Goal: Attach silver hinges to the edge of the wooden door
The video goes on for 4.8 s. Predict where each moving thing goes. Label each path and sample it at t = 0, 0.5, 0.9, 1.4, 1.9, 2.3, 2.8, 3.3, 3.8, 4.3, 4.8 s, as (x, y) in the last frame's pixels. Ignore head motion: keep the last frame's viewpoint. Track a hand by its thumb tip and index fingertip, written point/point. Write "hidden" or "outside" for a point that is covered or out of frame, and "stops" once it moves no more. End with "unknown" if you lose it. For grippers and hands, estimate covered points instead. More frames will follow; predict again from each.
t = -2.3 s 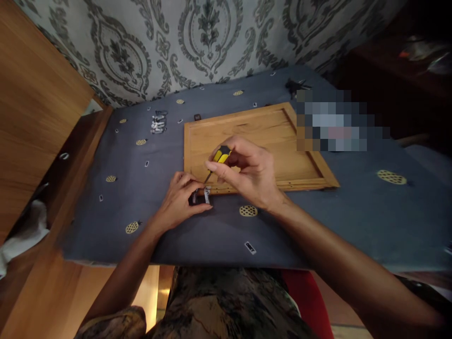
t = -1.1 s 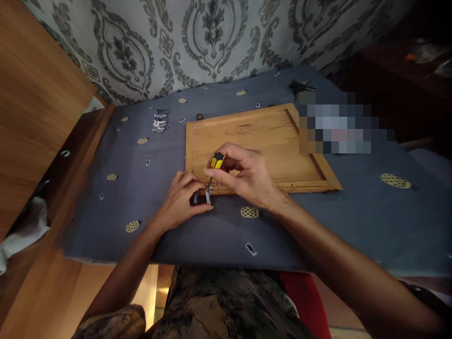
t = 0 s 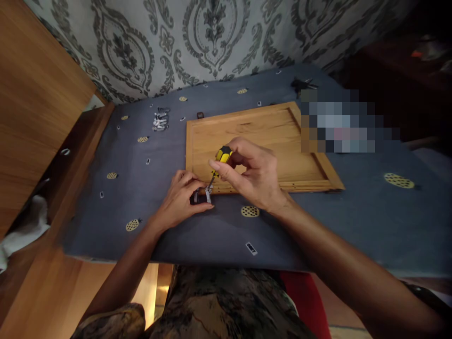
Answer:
yellow and black screwdriver: (220, 161) (217, 164) (216, 165) (215, 168) (219, 163) (218, 164) (213, 166) (213, 172) (216, 171) (218, 166) (214, 169)
right hand: (206, 163)/(226, 169) (203, 166)/(224, 170) (203, 170)/(207, 161) (202, 173)/(219, 170) (208, 164)/(223, 168) (204, 167)/(222, 168) (200, 172)/(211, 172) (199, 175)/(214, 176) (203, 174)/(219, 173) (205, 168)/(221, 169) (199, 171)/(215, 171)

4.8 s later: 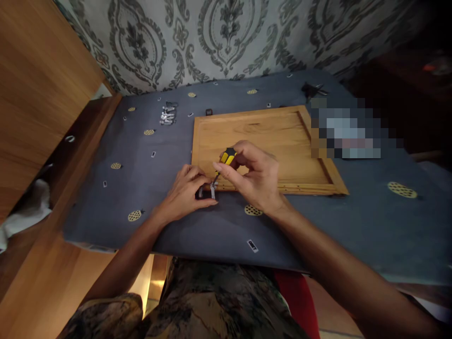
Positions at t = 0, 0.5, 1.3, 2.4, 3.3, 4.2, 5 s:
right hand: (210, 164)/(225, 165) (209, 170)/(222, 170) (216, 158)/(236, 162) (212, 165)/(221, 162) (212, 171)/(212, 166) (212, 168)/(220, 161) (217, 163)/(224, 164)

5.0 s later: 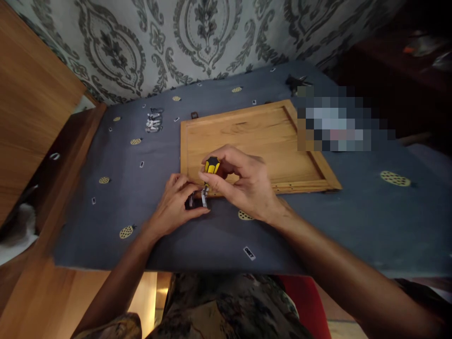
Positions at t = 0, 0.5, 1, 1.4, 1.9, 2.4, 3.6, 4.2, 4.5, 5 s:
yellow and black screwdriver: (210, 171) (205, 179) (217, 166) (213, 169) (210, 174) (211, 170) (212, 172) (209, 178) (216, 174) (214, 169)
right hand: (198, 175)/(207, 174) (195, 183)/(204, 184) (203, 167)/(224, 175) (200, 171)/(219, 177) (200, 176)/(211, 180) (201, 174)/(211, 176) (201, 174)/(212, 179) (196, 184)/(214, 184) (198, 174)/(223, 180) (199, 169)/(222, 175)

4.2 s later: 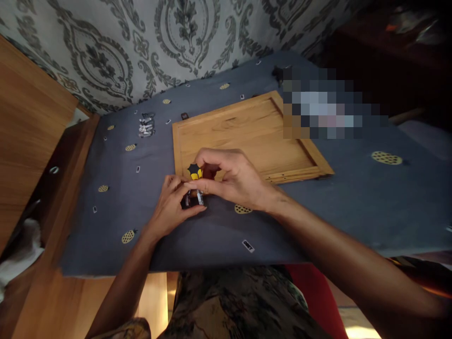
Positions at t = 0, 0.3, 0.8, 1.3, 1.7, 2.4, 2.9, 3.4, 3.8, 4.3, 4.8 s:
yellow and black screwdriver: (196, 176) (202, 172) (202, 167) (198, 171) (197, 176) (194, 170) (195, 176) (200, 164) (197, 166) (197, 172) (221, 152)
right hand: (184, 183)/(203, 182) (185, 173)/(211, 177) (187, 168)/(211, 172) (183, 178)/(196, 176) (183, 184)/(203, 181) (179, 182)/(198, 177) (178, 183)/(203, 181) (187, 166)/(205, 173) (183, 170)/(205, 175) (180, 176)/(206, 177) (201, 152)/(226, 156)

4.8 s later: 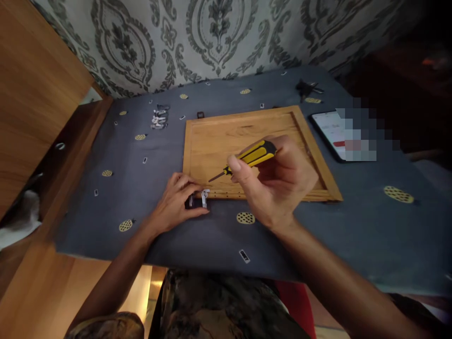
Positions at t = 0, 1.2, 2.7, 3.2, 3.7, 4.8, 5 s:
yellow and black screwdriver: (244, 162) (218, 172) (208, 182) (215, 176) (209, 177) (218, 168) (213, 171)
right hand: (222, 159)/(247, 167) (210, 171)/(216, 174) (191, 187)/(209, 186) (201, 176)/(216, 181) (195, 180)/(211, 183) (204, 171)/(219, 178) (199, 174)/(222, 184)

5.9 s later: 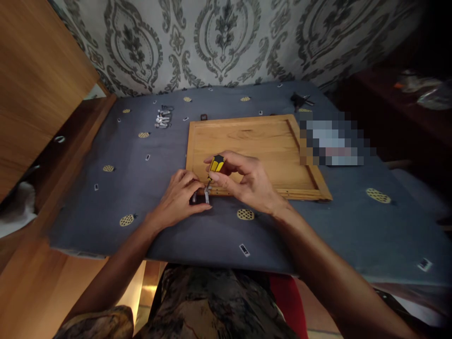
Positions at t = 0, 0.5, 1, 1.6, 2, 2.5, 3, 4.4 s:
yellow and black screwdriver: (215, 169) (216, 171) (225, 164) (218, 168) (218, 172) (216, 175) (216, 172) (221, 164)
right hand: (205, 176)/(208, 171) (203, 173)/(221, 176) (213, 164)/(232, 173) (205, 170)/(225, 178) (204, 178)/(209, 177) (199, 180)/(216, 182) (199, 174)/(220, 181) (212, 166)/(224, 178)

